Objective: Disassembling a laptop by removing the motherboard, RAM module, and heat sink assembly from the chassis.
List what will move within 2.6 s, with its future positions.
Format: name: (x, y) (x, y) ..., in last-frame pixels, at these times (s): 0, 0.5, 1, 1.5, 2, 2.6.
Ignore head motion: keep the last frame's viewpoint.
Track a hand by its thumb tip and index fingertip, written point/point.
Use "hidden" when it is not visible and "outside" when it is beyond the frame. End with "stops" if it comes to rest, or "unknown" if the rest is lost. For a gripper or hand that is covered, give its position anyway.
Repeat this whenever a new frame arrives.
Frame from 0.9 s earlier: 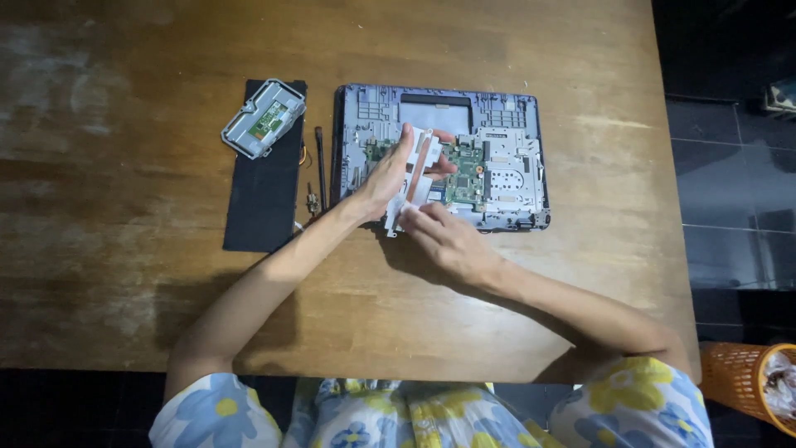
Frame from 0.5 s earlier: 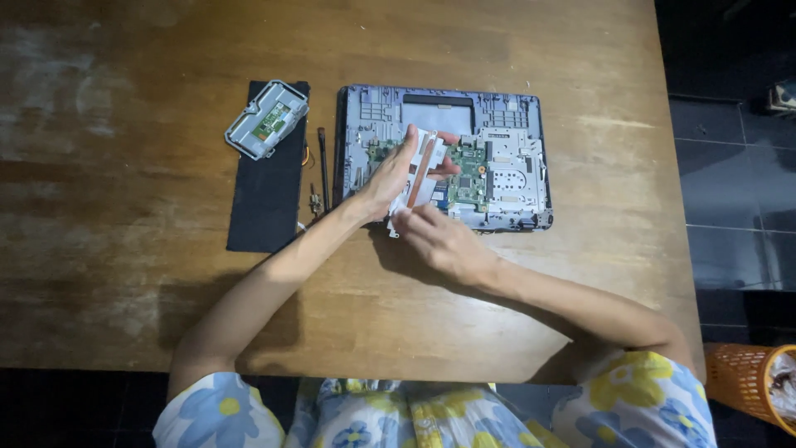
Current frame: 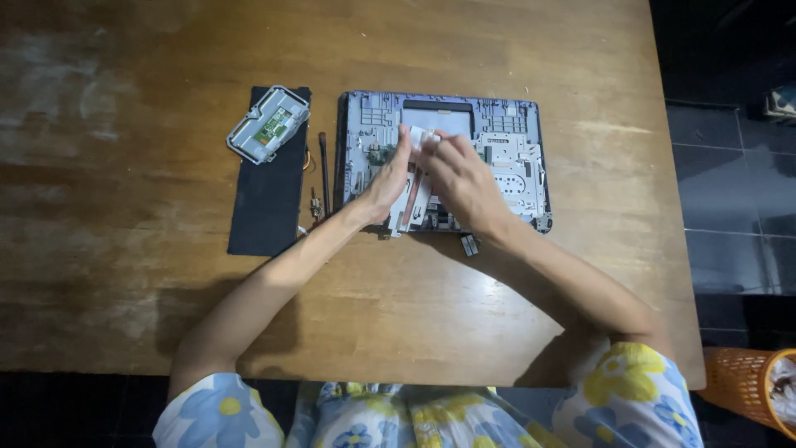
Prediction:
left hand: (407, 126)/(414, 125) (393, 120)/(444, 132) (393, 125)/(410, 120) (403, 120)/(426, 121) (392, 120)/(403, 116) (401, 125)/(412, 126)
right hand: (427, 164)/(420, 161) (410, 172)/(406, 163) (424, 151)/(416, 141) (411, 172)/(403, 167) (423, 162)/(415, 157) (432, 180)/(428, 180)

